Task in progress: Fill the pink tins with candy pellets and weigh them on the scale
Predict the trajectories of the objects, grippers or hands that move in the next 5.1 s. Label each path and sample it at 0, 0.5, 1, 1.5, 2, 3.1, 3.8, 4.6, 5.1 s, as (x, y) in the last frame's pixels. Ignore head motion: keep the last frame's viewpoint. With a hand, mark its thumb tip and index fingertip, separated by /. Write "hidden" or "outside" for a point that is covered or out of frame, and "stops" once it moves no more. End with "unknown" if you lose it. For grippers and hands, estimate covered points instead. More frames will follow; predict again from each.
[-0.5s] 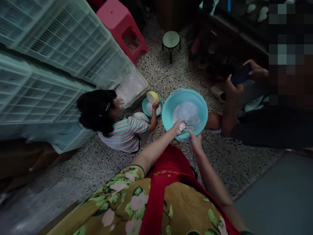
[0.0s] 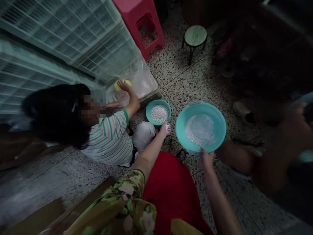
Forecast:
large teal plastic basin: (201, 128) (191, 120) (198, 121) (203, 122) (201, 128) (206, 133) (197, 135) (216, 138) (215, 133)
handful of white candy pellets: (167, 127) (157, 112) hidden hidden hidden hidden hidden hidden hidden
handful of white candy pellets: hidden hidden hidden hidden hidden hidden (184, 156) (184, 145) (167, 128)
left hand: (171, 118)/(171, 123) (161, 111)/(161, 110) (187, 143)/(188, 145) (191, 151)/(185, 139) (198, 168)/(197, 164) (214, 168)/(210, 165) (198, 142)/(193, 153) (188, 134)/(185, 142) (170, 120)/(168, 124)
right hand: (201, 146)/(208, 141) (194, 136)/(199, 132) (204, 166)/(208, 157) (208, 196)/(214, 174) (204, 206)/(210, 181) (217, 209)/(221, 170) (218, 192)/(212, 166) (219, 168)/(221, 160) (212, 156)/(214, 154)

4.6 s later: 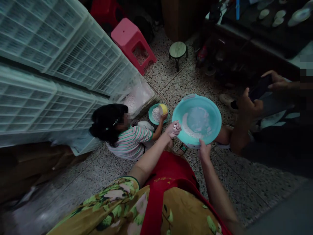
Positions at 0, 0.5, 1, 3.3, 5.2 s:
large teal plastic basin: (197, 121) (200, 120) (188, 113) (168, 155) (224, 194)
handful of white candy pellets: (176, 129) (166, 123) (155, 114) hidden hidden
left hand: (178, 121)/(176, 126) (168, 117)/(166, 120) (158, 113)/(159, 113) (170, 166)/(175, 166) (189, 187)/(188, 183)
right hand: (200, 138)/(203, 135) (199, 135)/(202, 134) (189, 128)/(192, 126) (182, 178)/(183, 174) unknown

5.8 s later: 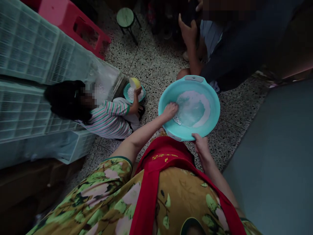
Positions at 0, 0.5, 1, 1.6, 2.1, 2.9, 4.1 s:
large teal plastic basin: (189, 108) (186, 102) (183, 99) (180, 98) (184, 96) (182, 99) (175, 108)
handful of white candy pellets: hidden hidden hidden hidden hidden (176, 119) (170, 119)
left hand: (176, 108)/(177, 109) (178, 118)/(177, 114) (177, 115)/(174, 111) (182, 116)/(178, 114) (181, 114)/(181, 113) (179, 121)/(178, 121) (175, 115)/(171, 118)
right hand: (192, 133)/(196, 130) (190, 129)/(193, 125) (187, 127)/(190, 122) (185, 125)/(188, 119) (186, 124)/(191, 118) (187, 124)/(188, 121) (185, 127)/(187, 124)

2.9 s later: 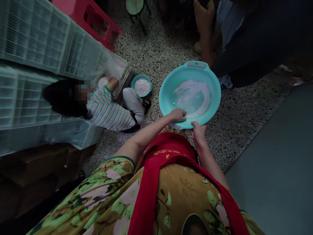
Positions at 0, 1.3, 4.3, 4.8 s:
large teal plastic basin: (190, 95) (181, 104) (173, 83) (169, 82)
handful of white candy pellets: (181, 116) (175, 116) hidden hidden
left hand: (185, 118)/(183, 117) (181, 111)/(177, 114) unknown
right hand: (193, 121)/(195, 118) (190, 124)/(192, 122) (174, 92)/(180, 93) (177, 96)/(180, 95)

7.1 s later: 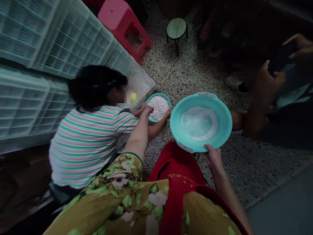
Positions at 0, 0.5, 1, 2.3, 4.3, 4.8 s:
large teal plastic basin: (201, 123) (218, 152) outside outside hidden hidden
grey metal door: (289, 212) (289, 212) (289, 212) outside hidden hidden
right hand: (205, 145)/(208, 141) (230, 187)/(230, 181) outside outside unknown

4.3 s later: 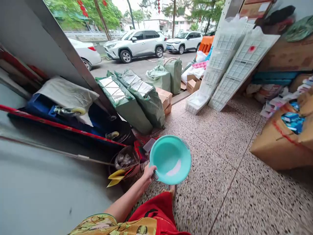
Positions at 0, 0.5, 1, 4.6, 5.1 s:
large teal plastic basin: (170, 160) (204, 100) (185, 76) (57, 62) (17, 69)
left hand: (156, 168)/(155, 165) (190, 102)/(189, 101) (178, 79)/(177, 79) (59, 63)/(57, 65) (23, 70)/(21, 72)

